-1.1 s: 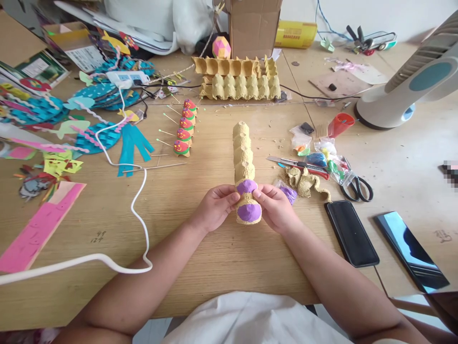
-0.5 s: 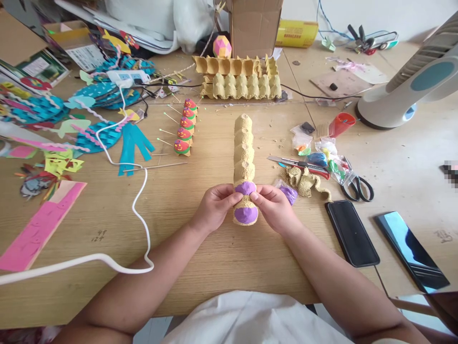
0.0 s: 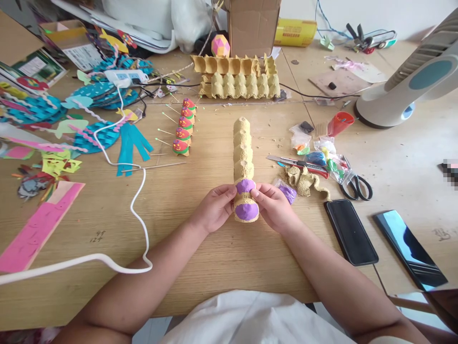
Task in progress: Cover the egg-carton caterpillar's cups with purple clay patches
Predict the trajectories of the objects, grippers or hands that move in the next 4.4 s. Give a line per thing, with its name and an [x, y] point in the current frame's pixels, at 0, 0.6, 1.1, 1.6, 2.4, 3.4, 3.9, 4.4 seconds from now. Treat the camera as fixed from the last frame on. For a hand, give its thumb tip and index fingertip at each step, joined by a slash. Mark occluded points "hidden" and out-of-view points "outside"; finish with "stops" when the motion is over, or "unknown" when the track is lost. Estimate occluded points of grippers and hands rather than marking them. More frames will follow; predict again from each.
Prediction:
yellow egg-carton strip with purple patches: [244, 169] [245, 170] [243, 172] [243, 169] [244, 168] [240, 163] [235, 161] [240, 163]
left hand: [237, 187]/[240, 192] [239, 189]/[241, 195] [238, 188]/[240, 193] [242, 196]/[242, 199] [238, 191]/[243, 194] [235, 186]/[237, 186] [233, 183]/[235, 183] [238, 185]/[239, 190]
right hand: [252, 190]/[249, 194] [245, 198]/[246, 195] [248, 193]/[244, 194] [243, 200]/[244, 197] [254, 189]/[252, 197] [250, 185]/[248, 193] [244, 181]/[244, 186] [242, 189]/[242, 189]

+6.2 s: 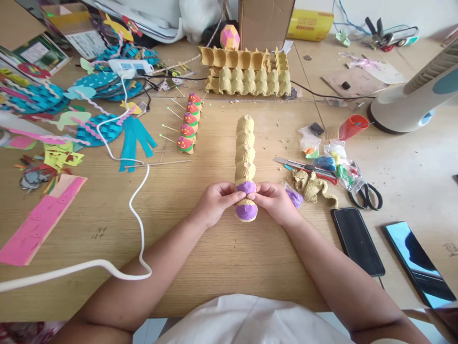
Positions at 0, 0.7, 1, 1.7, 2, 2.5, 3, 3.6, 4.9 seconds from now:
left hand: [245, 193]/[242, 195] [242, 189]/[239, 196] [245, 191]/[236, 197] [242, 189]/[237, 197] [244, 191]/[235, 198] [241, 188]/[239, 196] [244, 191]/[236, 198] [237, 181]/[246, 186] [238, 187]/[242, 195]
right hand: [247, 195]/[248, 195] [250, 191]/[250, 195] [248, 193]/[248, 198] [249, 191]/[248, 196] [248, 192]/[249, 198] [251, 191]/[248, 194] [249, 192]/[249, 197] [250, 194]/[247, 195] [246, 205]/[245, 199]

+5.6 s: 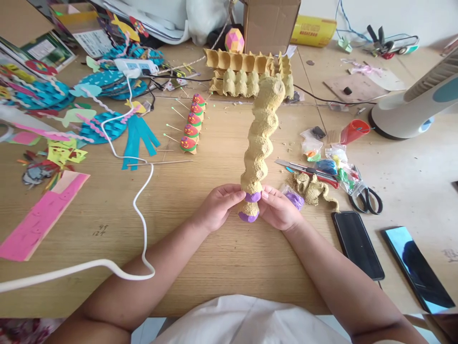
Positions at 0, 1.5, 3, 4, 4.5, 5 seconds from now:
right hand: [261, 193]/[255, 194] [260, 194]/[253, 194] [258, 194]/[254, 196] [257, 192]/[256, 196] [252, 195]/[250, 196] [257, 191]/[249, 193]

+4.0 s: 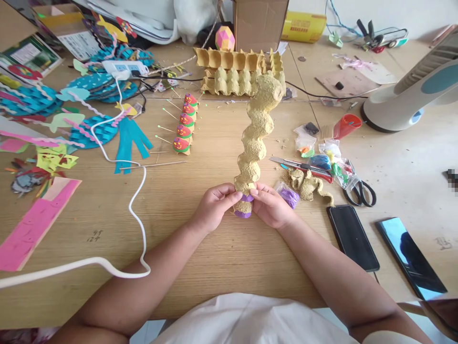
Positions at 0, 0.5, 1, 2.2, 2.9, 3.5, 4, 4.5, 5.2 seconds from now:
yellow egg-carton strip with purple patches: [252, 158] [245, 160] [243, 160] [241, 171] stops
small plastic bag of purple clay: [288, 195] [288, 195] [288, 195] [279, 187] [286, 183] [264, 205] [260, 209] [262, 208] [256, 225]
left hand: [242, 192]/[245, 194] [240, 187]/[242, 191] [237, 184]/[240, 188] [228, 181]/[228, 184] [227, 182]/[227, 179] [243, 199]/[244, 194] [246, 199]/[245, 199] [249, 203]/[247, 204] [251, 216]/[257, 221]
right hand: [251, 189]/[250, 194] [246, 193]/[245, 194] [251, 188]/[244, 191] [271, 189]/[277, 183] [287, 182]/[286, 182] [265, 190]/[264, 194] [260, 200]/[257, 204] [255, 209]/[254, 208] [259, 214]/[267, 234]

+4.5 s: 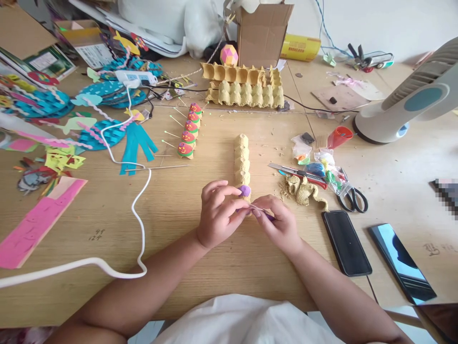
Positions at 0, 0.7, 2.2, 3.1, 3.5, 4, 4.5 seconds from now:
small plastic bag of purple clay: [260, 211] [255, 226] [261, 209] [259, 214] [264, 203] [259, 204] [268, 203]
left hand: [248, 206]/[247, 207] [250, 219]/[256, 223] [246, 207]/[248, 205] [248, 209]/[249, 211] [238, 202]/[237, 188] [248, 209]/[248, 191] [221, 183]/[221, 172]
right hand: [254, 212]/[253, 210] [258, 216]/[265, 235] [253, 222]/[251, 194] [249, 226]/[248, 195] [256, 206]/[259, 190] [255, 207]/[254, 208] [266, 199]/[265, 201]

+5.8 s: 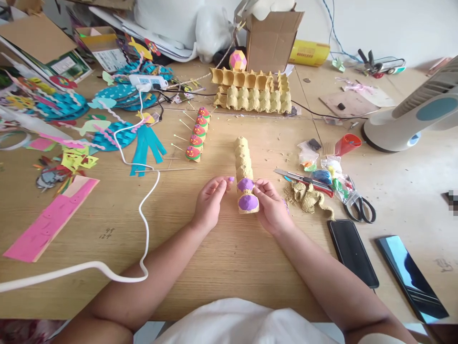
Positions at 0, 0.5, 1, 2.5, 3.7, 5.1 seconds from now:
small pinch of purple clay: [231, 179] [235, 183] [238, 188] [248, 195] [247, 202] hidden
left hand: [226, 180]/[230, 181] [231, 184]/[230, 187] [235, 188]/[239, 189] [219, 186]/[250, 198] [247, 203]/[248, 200] [236, 188]/[237, 188]
right hand: [254, 188]/[258, 185] [253, 190]/[256, 187] [253, 190]/[257, 188] [252, 198]/[248, 194] [249, 199]/[249, 206] [257, 187]/[257, 191]

